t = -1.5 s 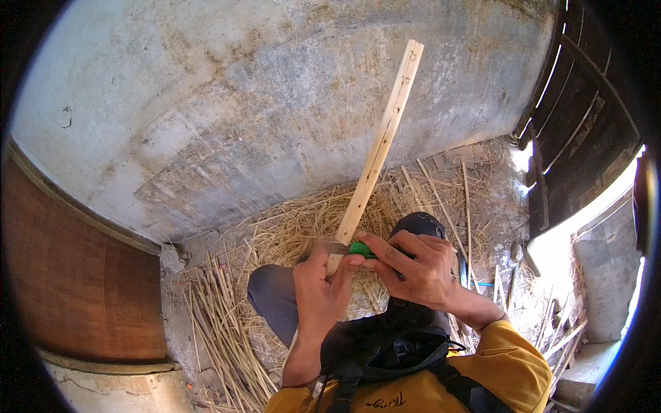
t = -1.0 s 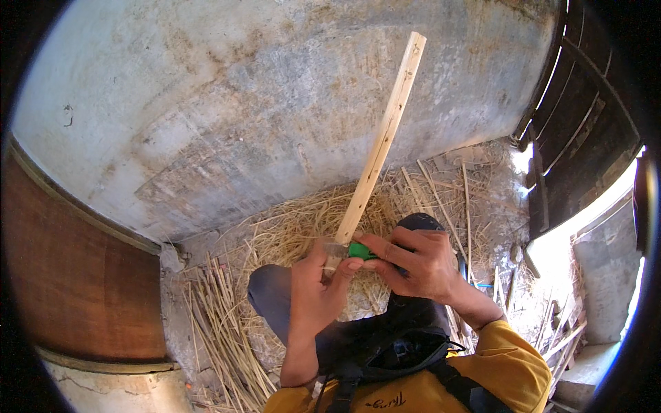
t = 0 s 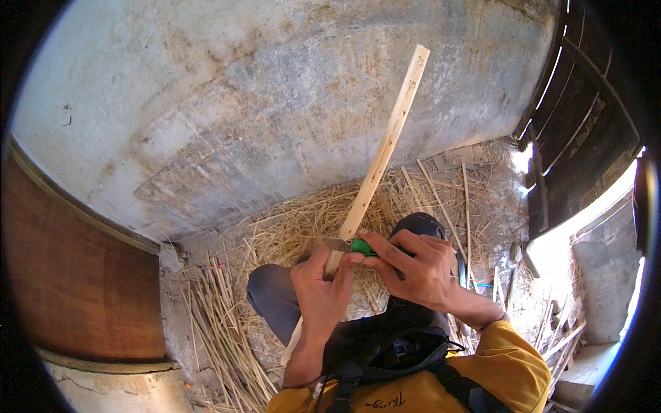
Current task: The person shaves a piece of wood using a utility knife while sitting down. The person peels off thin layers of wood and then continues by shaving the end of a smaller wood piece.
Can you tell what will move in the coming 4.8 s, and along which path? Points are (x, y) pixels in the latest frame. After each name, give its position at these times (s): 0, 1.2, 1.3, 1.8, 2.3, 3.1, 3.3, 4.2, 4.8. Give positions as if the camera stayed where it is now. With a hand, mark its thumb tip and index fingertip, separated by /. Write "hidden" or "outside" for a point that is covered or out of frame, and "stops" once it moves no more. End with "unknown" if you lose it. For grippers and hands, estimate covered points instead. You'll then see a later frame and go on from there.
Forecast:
long flat wooden strip: (365, 196) (365, 197) (363, 202) (374, 202) (377, 197) (367, 205) (362, 206) (335, 216) (357, 218)
green utility knife: (365, 247) (365, 246) (372, 239) (373, 253) (373, 256) (374, 243) (376, 237) (433, 121) (389, 185)
left hand: (353, 251)/(349, 253) (354, 252)/(348, 253) (356, 252)/(350, 254) (365, 264)/(352, 258) (365, 263)/(355, 257) (361, 249)/(345, 257) (364, 251)/(347, 255) (328, 268)/(328, 267) (350, 266)/(346, 270)
right hand: (370, 262)/(364, 234) (371, 260)/(365, 232) (376, 255)/(369, 228) (371, 267)/(372, 239) (372, 269)/(372, 242) (372, 257)/(376, 229) (373, 250)/(377, 222) (433, 125)/(434, 122) (365, 202)/(359, 189)

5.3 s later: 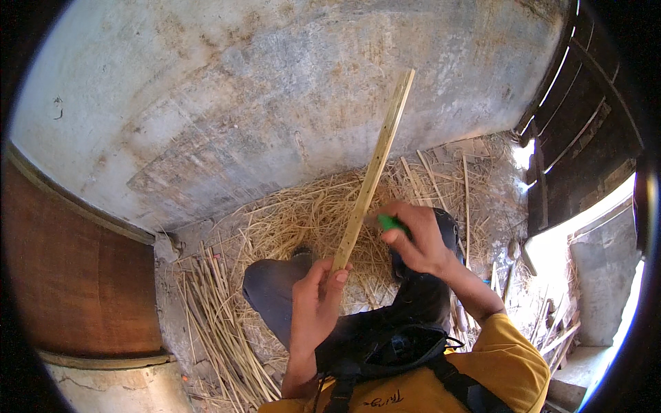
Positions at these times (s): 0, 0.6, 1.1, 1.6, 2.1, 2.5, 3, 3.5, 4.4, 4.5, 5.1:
long flat wooden strip: (360, 210) (360, 205) (358, 204) (350, 222) (341, 242) (336, 264) (339, 253) (349, 254) (363, 210) (364, 207) (356, 198)
green utility knife: (390, 223) (372, 253) (371, 250) (387, 190) (385, 148) (436, 98) (402, 147) (406, 145) (380, 261) (378, 264) (386, 257)
left hand: (342, 273)/(345, 268) (346, 269)/(350, 276) (345, 269)/(350, 275) (341, 284)/(347, 288) (332, 292)/(338, 297) (325, 313)/(331, 315) (313, 297)/(337, 307) (325, 302)/(351, 310) (341, 280)/(358, 280) (343, 278)/(360, 278) (336, 274)/(352, 269)
right hand: (377, 235)/(376, 211) (369, 266)/(361, 238) (367, 263)/(363, 234) (380, 203)/(378, 179) (377, 158)/(377, 142) (428, 98)/(431, 99) (379, 152)/(368, 139) (379, 156)/(365, 146) (375, 276)/(376, 248) (373, 279)/(374, 251) (383, 272)/(383, 244)

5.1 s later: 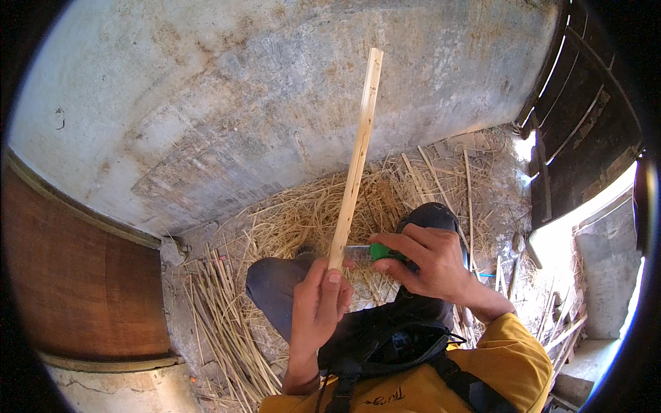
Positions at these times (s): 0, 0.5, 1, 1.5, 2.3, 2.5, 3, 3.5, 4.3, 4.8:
long flat wooden strip: (351, 194) (355, 194) (355, 194) (357, 201) (350, 200) (348, 200) (349, 198) (348, 193) (366, 191) (351, 187)
green utility knife: (382, 252) (385, 251) (384, 251) (380, 249) (369, 253) (368, 255) (369, 255) (384, 272) (384, 280) (376, 250)
left hand: (333, 270)/(349, 264) (333, 271)/(346, 262) (333, 272)/(346, 261) (333, 267)/(342, 256) (328, 269)/(333, 255) (326, 269)/(330, 253) (331, 267)/(329, 251) (329, 271)/(319, 248) (334, 267)/(323, 242) (328, 266)/(339, 250)
right hand: (379, 267)/(379, 238) (383, 268)/(381, 238) (382, 266)/(383, 245) (384, 261)/(387, 245) (372, 254)/(375, 258) (370, 259)/(376, 263) (368, 260)/(373, 258) (370, 248)/(376, 277) (379, 250)/(369, 285) (379, 262)/(375, 235)

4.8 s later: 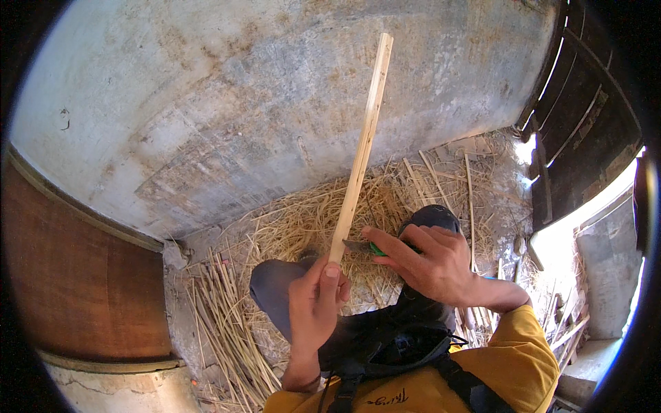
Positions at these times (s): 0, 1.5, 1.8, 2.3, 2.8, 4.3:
left hand: (332, 265)/(342, 250) (337, 258)/(349, 249) (339, 263)/(340, 246) (336, 263)/(328, 242) (332, 259)/(343, 255) (335, 261)/(343, 255)
right hand: (382, 261)/(378, 234) (389, 253)/(385, 228) (380, 248)/(385, 233) (373, 240)/(379, 271) (379, 267)/(370, 234) (382, 256)/(385, 233)

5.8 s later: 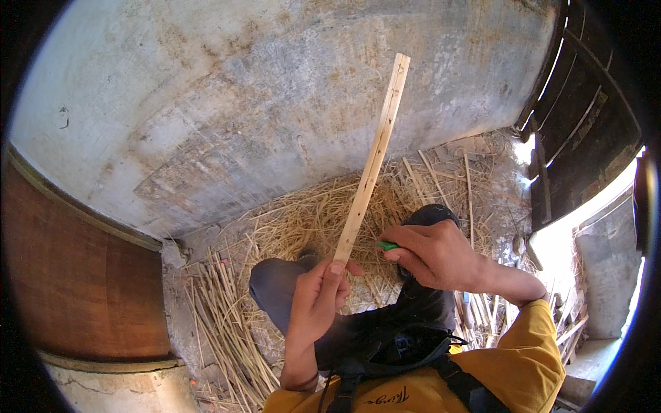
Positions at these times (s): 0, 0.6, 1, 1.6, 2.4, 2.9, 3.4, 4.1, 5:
long flat wooden strip: (362, 196) (364, 194) (359, 196) (358, 194) (355, 191) (349, 191) (311, 212) (345, 195) hidden
green utility knife: (387, 246) (382, 251) (380, 243) (377, 246) (374, 241) (370, 235) (432, 140) (387, 225) (384, 244)
left hand: (336, 262)/(357, 269) (341, 264)/(358, 274) (341, 264)/(358, 272) (341, 262)/(355, 270) (341, 262)/(356, 272) (337, 260)/(351, 273) (314, 272)/(330, 278) (340, 266)/(346, 255) unknown
right hand: (389, 259)/(385, 237) (384, 264)/(377, 233) (383, 256)/(376, 226) (377, 260)/(370, 226) (374, 253)/(369, 225) (368, 246)/(365, 217) (423, 142)/(425, 125) (376, 238)/(378, 215) (383, 256)/(385, 237)

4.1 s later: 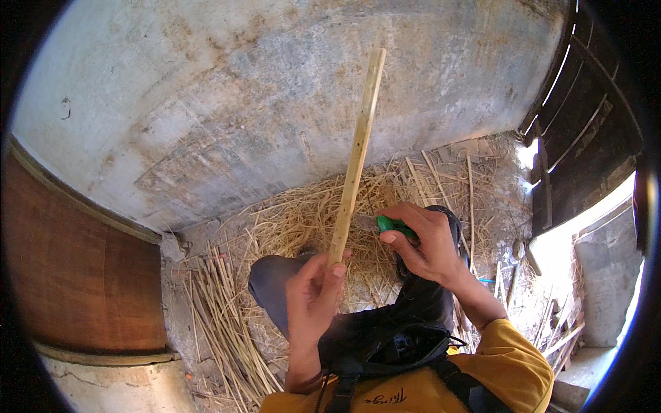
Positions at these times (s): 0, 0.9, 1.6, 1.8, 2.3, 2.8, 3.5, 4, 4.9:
long flat wooden strip: (349, 193) hidden (355, 212) (354, 215) (350, 214) (349, 211) (346, 212) (348, 200) (353, 195)
green utility knife: (391, 225) (388, 244) (384, 240) (379, 239) (384, 260) (374, 239) (388, 275) (374, 263) (389, 254)
right hand: (380, 238)/(383, 215) (386, 256)/(388, 237) (385, 253)/(392, 237) (384, 249)/(390, 241) (379, 239)/(372, 268) (375, 246)/(381, 241) (376, 241)/(375, 269) (365, 257)/(365, 259) (383, 267)/(381, 239)

